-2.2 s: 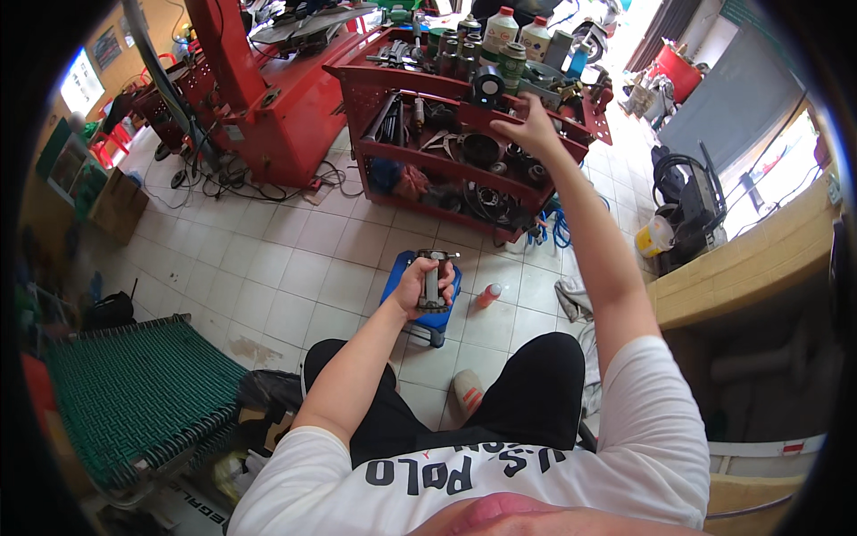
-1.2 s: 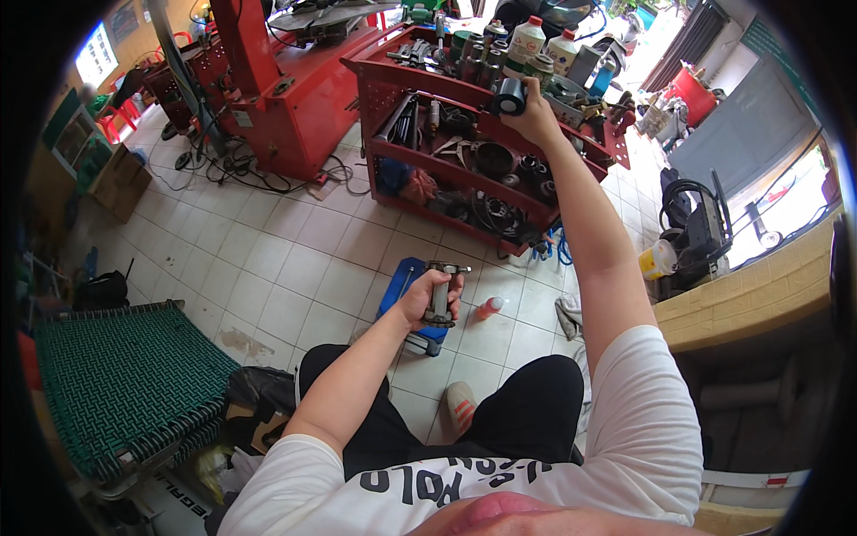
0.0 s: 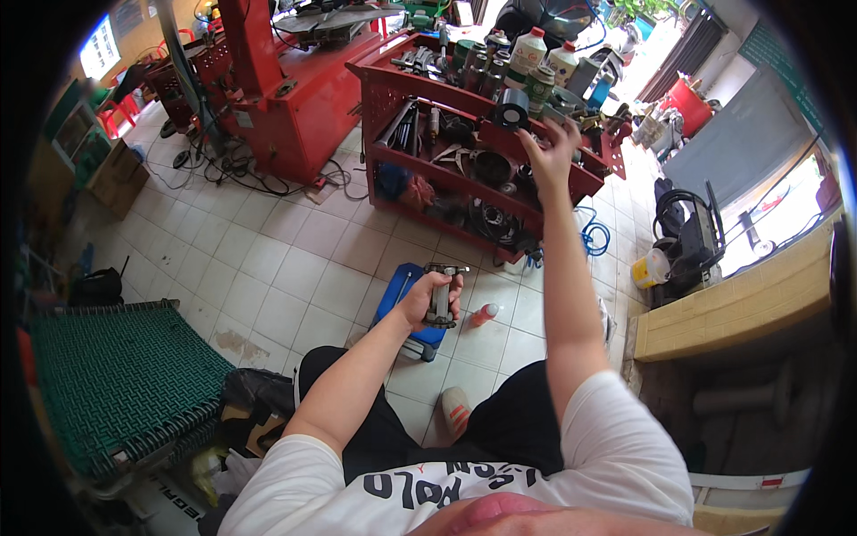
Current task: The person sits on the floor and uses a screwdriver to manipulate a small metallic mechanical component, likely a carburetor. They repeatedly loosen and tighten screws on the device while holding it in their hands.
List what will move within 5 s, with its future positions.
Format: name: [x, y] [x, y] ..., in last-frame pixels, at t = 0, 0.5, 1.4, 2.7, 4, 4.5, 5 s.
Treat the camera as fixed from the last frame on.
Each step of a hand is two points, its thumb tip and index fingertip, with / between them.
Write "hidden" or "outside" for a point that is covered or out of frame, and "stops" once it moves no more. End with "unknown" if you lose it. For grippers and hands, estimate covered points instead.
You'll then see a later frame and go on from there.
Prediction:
left hand: [443, 274]/[460, 283] [438, 270]/[449, 279] [437, 279]/[447, 290] [441, 273]/[455, 284] [432, 277]/[440, 294] stops
right hand: [521, 137]/[558, 123] [467, 251]/[456, 261] [497, 182]/[536, 171] [506, 176]/[531, 170] [460, 270]/[457, 287] stops

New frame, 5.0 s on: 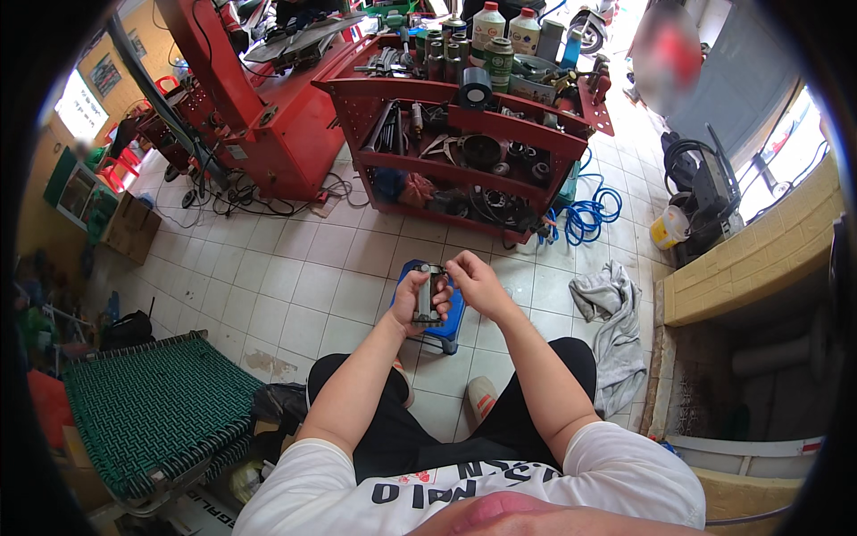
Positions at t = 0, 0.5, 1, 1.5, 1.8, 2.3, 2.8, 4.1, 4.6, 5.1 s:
right hand: [450, 261]/[453, 277] [452, 259]/[449, 275] [443, 269]/[446, 271] [445, 266]/[450, 285] [444, 264]/[446, 274] [443, 267]/[442, 273] [446, 265]/[447, 278] [582, 77]/[587, 52] unknown

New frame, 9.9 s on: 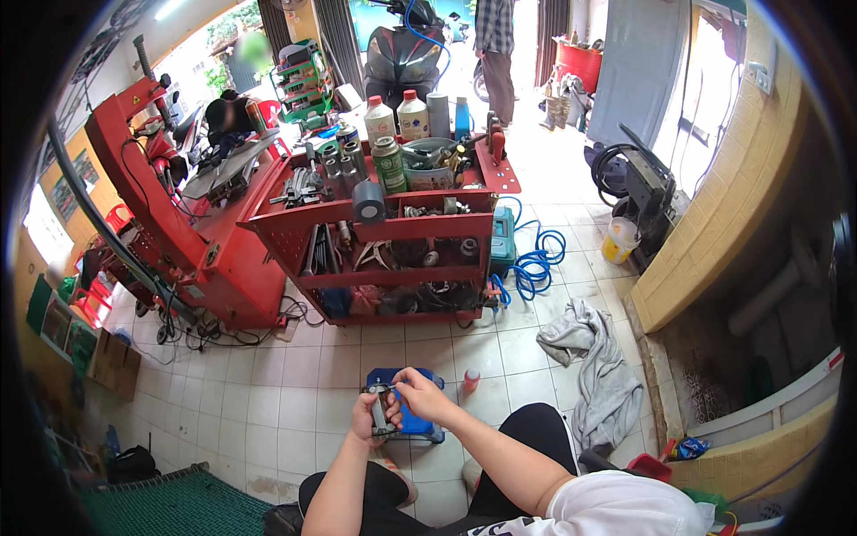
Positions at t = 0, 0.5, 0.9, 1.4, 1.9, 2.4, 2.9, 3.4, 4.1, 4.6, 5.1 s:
left hand: [372, 391]/[390, 401] [389, 388]/[406, 398] [386, 385]/[408, 388] [386, 386]/[405, 387] [386, 386]/[405, 388] [389, 388]/[407, 390] [393, 390]/[410, 391] [388, 388]/[407, 389] stops
right hand: [398, 376]/[397, 390] [406, 378]/[412, 386] [406, 379]/[412, 381] [407, 373]/[414, 380] [407, 375]/[413, 379] [408, 379]/[412, 384] [408, 378]/[414, 387] [404, 380]/[411, 382] [406, 378]/[412, 379] [408, 376]/[415, 388] [407, 375]/[413, 380]

